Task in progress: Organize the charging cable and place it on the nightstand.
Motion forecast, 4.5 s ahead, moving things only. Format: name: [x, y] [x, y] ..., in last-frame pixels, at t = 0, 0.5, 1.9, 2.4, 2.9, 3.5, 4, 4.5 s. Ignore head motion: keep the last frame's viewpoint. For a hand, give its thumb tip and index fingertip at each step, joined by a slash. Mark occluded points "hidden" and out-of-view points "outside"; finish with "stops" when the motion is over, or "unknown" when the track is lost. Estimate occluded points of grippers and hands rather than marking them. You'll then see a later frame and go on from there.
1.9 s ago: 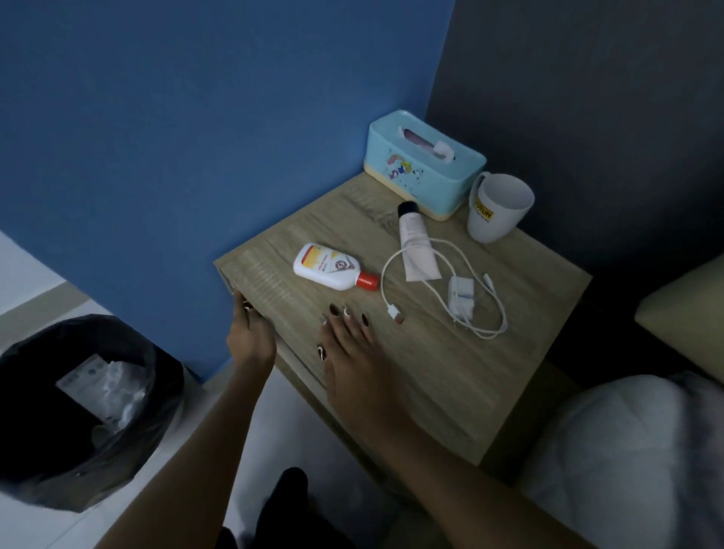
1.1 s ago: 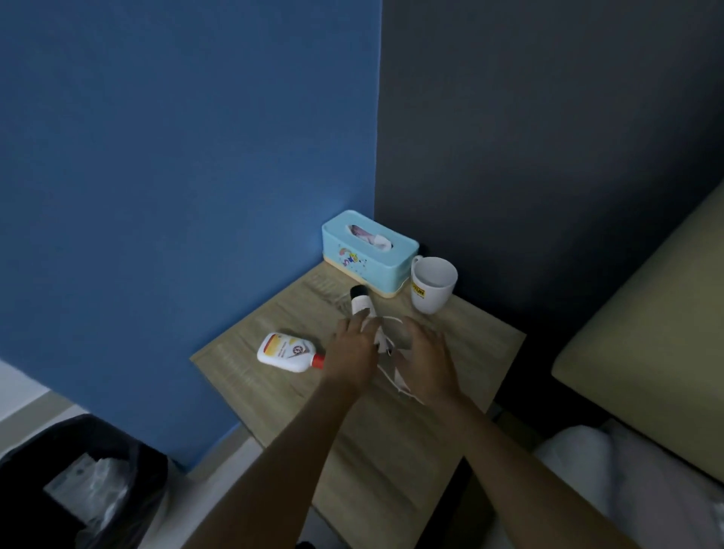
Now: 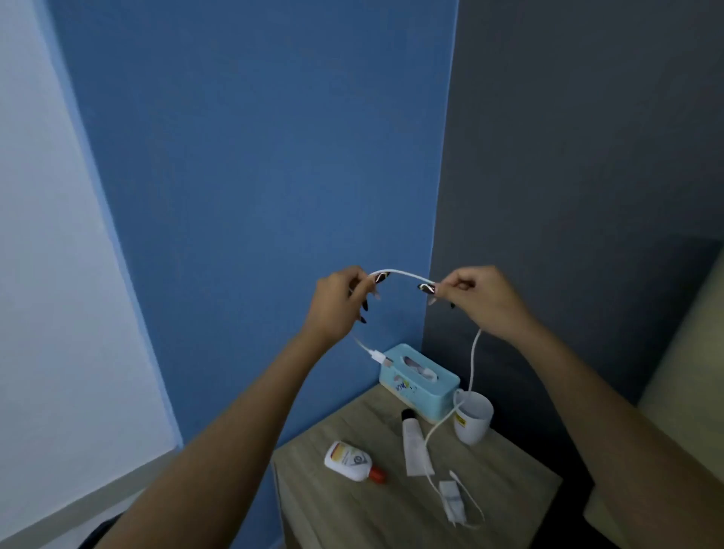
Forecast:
white USB charging cable: [436, 285] [387, 297] [317, 331] [355, 273] [299, 292] [336, 328] [288, 264] [310, 334]
left hand: [373, 276]/[373, 294] [318, 274]/[341, 264] [326, 260]/[340, 264] [317, 301]/[313, 347] [304, 246]/[322, 253] [331, 348]/[321, 383] [298, 262]/[318, 244] [290, 320]/[304, 355]
right hand: [432, 285]/[435, 298] [405, 316]/[403, 332] [318, 375]/[311, 384] [391, 264]/[378, 272] [297, 339]/[288, 315] [373, 289]/[364, 295] [279, 352]/[279, 352] [361, 313]/[351, 317]

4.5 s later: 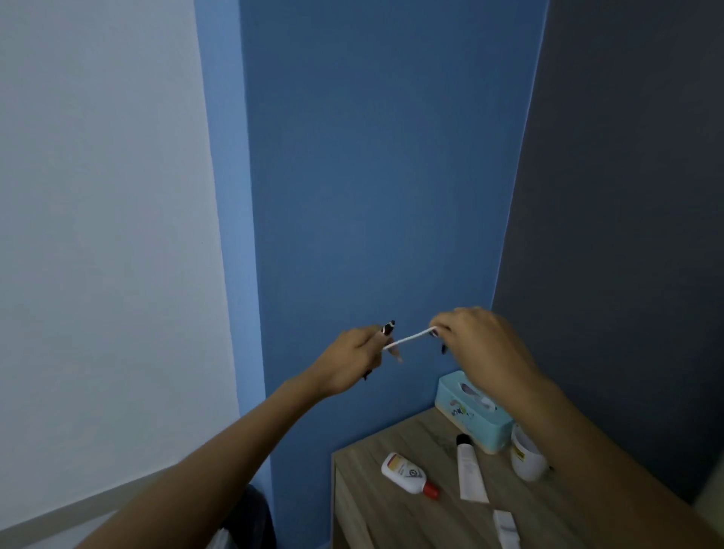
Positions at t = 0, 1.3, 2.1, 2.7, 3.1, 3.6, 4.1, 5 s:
white USB charging cable: [402, 341] [431, 342] [422, 343] [433, 343] [416, 329] [485, 354] [535, 438] [587, 511]
white charger plug: [506, 529] [506, 529] [506, 529] [506, 529] [506, 529] [506, 529] [517, 531] [544, 522]
left hand: [389, 327]/[395, 357] [421, 319]/[423, 338] [407, 335]/[411, 315] [408, 339]/[419, 312] [394, 310]/[401, 317] [458, 330]/[468, 338] [516, 536]/[514, 505] [540, 515]/[545, 491]
right hand: [446, 328]/[436, 331] [435, 344]/[428, 325] [429, 340]/[431, 310] [434, 343]/[423, 312] [436, 367]/[432, 348] [496, 360]/[490, 358] [550, 453]/[543, 450] [599, 528]/[596, 523]

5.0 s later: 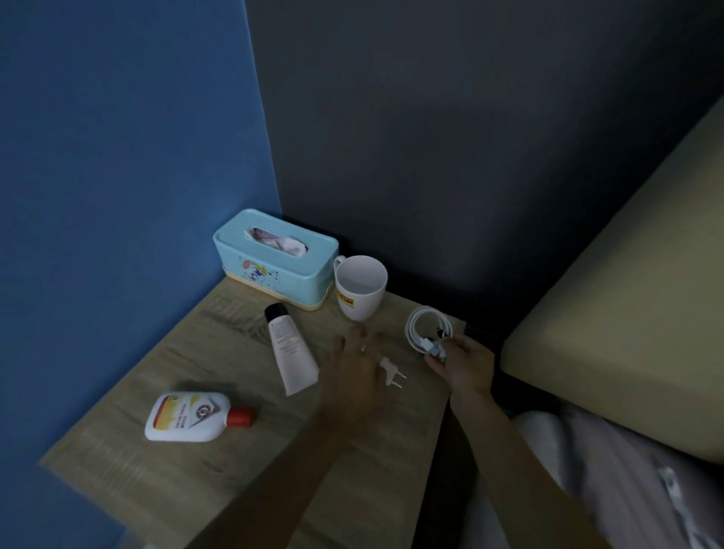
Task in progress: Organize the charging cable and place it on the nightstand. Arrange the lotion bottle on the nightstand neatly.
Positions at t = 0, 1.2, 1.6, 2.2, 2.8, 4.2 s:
white USB charging cable: [429, 331] [417, 347] stops
white charger plug: [389, 371] [385, 332] stops
white lotion bottle with red cap: [192, 417] [192, 417] [192, 417] [205, 413] [213, 376] [234, 285]
pale cream tube with black cap: [291, 350] [291, 350] [291, 350] [280, 347] [274, 355] [274, 277]
left hand: [384, 367]/[384, 333] [383, 348]/[373, 324] [355, 355]/[353, 331] [220, 446]/[226, 372] [233, 372]/[214, 350] [241, 302]/[240, 275]
right hand: [442, 341]/[438, 336] [432, 348]/[440, 337] [406, 353]/[428, 329] [262, 364]/[286, 312] [280, 345]/[265, 360] [269, 307]/[275, 297]

